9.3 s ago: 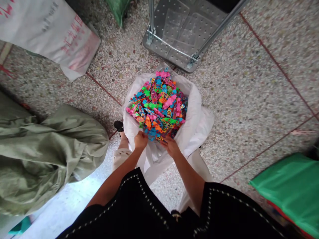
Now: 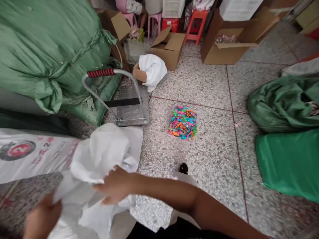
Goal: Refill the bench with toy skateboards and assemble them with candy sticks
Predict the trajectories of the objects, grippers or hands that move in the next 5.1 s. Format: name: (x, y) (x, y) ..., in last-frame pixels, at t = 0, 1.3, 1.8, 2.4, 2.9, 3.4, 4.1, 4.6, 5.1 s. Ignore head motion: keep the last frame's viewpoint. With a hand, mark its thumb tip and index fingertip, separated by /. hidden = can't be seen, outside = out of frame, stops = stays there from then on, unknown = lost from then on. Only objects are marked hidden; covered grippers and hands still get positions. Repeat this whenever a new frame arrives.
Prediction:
clear plastic bin of toy skateboards: (183, 123) (184, 125) (207, 126) (208, 127) (208, 126) (213, 117) (272, 39) outside outside
white woven sack: (100, 173) (158, 114) (158, 114) (158, 114) hidden hidden hidden hidden hidden
pink patterned toy skateboard: (181, 108) (181, 108) (181, 108) (181, 108) (204, 104) hidden hidden hidden hidden

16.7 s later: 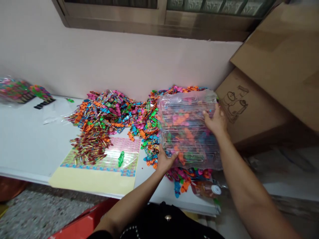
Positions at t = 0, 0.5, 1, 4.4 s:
clear plastic bin of toy skateboards: (189, 131) (189, 132) (188, 138) (150, 147)
left hand: (178, 152)/(165, 142) (174, 153)/(158, 141) (159, 153)/(149, 146) (82, 212)/(87, 208)
right hand: (204, 112)/(218, 103) (202, 113)/(220, 104) (211, 112)/(229, 103) (93, 219)/(93, 221)

